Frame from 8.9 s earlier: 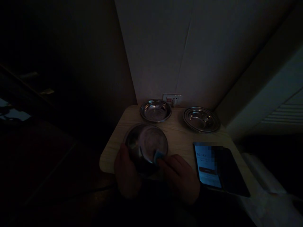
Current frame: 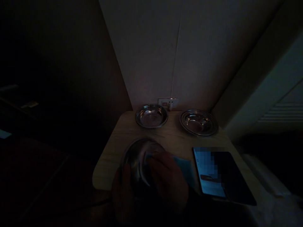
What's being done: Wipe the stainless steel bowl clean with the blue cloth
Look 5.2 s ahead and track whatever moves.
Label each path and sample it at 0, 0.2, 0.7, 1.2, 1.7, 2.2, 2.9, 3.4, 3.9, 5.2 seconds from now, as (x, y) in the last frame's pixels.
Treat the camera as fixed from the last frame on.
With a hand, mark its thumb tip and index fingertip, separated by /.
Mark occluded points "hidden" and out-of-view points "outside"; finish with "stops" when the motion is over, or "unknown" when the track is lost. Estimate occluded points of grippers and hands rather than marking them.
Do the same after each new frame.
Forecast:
blue cloth: (176, 166) (183, 164) (181, 165) (180, 164) (181, 165) (179, 167) (185, 168) (177, 168) (179, 162) (173, 166)
left hand: (137, 180)/(127, 166) (137, 178)/(129, 165) (137, 175)/(129, 164) (133, 169)/(131, 163) (137, 171)/(133, 164) (136, 176)/(132, 168) (136, 173)/(131, 164) (132, 163)/(133, 159) (135, 163)/(133, 157) unknown
right hand: (154, 158)/(147, 156) (154, 157)/(148, 155) (152, 156)/(146, 155) (151, 154)/(145, 153) (152, 154)/(146, 151) (151, 154)/(145, 152) (150, 153)/(144, 151) (147, 159)/(140, 158) (147, 158)/(140, 156) (161, 166)/(154, 160)

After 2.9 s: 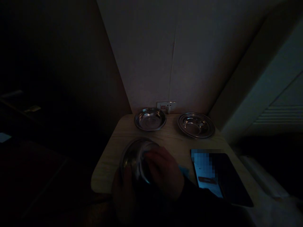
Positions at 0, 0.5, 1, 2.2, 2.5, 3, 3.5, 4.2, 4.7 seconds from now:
blue cloth: (181, 171) (173, 171) (175, 166) (170, 169) (170, 171) (177, 167) (179, 170) (180, 168) (181, 168)
left hand: (135, 178)/(130, 168) (131, 167)/(131, 163) (134, 168)/(132, 161) unknown
right hand: (148, 157)/(142, 155) (144, 163)/(138, 161) (144, 161)/(138, 160) (158, 169)/(152, 164) (154, 174)/(148, 168) (147, 160)/(142, 157) (149, 161)/(143, 158) (150, 163)/(144, 161) (148, 164)/(143, 162)

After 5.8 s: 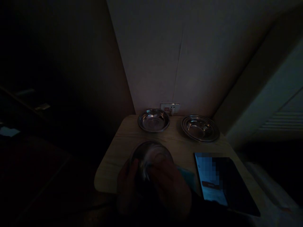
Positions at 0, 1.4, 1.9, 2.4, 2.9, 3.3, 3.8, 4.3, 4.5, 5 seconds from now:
stainless steel bowl: (152, 168) (151, 162) (152, 165) (152, 167) (151, 166) (151, 163) (151, 161) (153, 165) (151, 167) (151, 164)
blue cloth: (181, 175) (174, 169) (184, 173) (184, 174) (181, 177) (186, 169) (186, 170) (178, 173) (179, 174) (186, 171)
left hand: (139, 159)/(138, 159) (138, 153)/(140, 149) (138, 153)/(140, 150) stops

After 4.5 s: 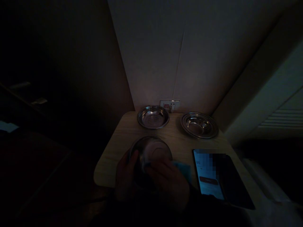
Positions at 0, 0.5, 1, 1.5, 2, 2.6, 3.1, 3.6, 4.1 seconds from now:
blue cloth: (178, 169) (185, 167) (171, 161) (180, 173) (173, 167) (174, 169) (180, 166) (175, 167) (175, 173)
right hand: (152, 167)/(145, 162) (155, 162)/(148, 159) (154, 165)/(148, 162) (155, 169)/(148, 165) (153, 174)/(146, 169) (157, 176)/(150, 170) (154, 169)/(146, 164) (152, 172)/(145, 167) (152, 168)/(145, 165)

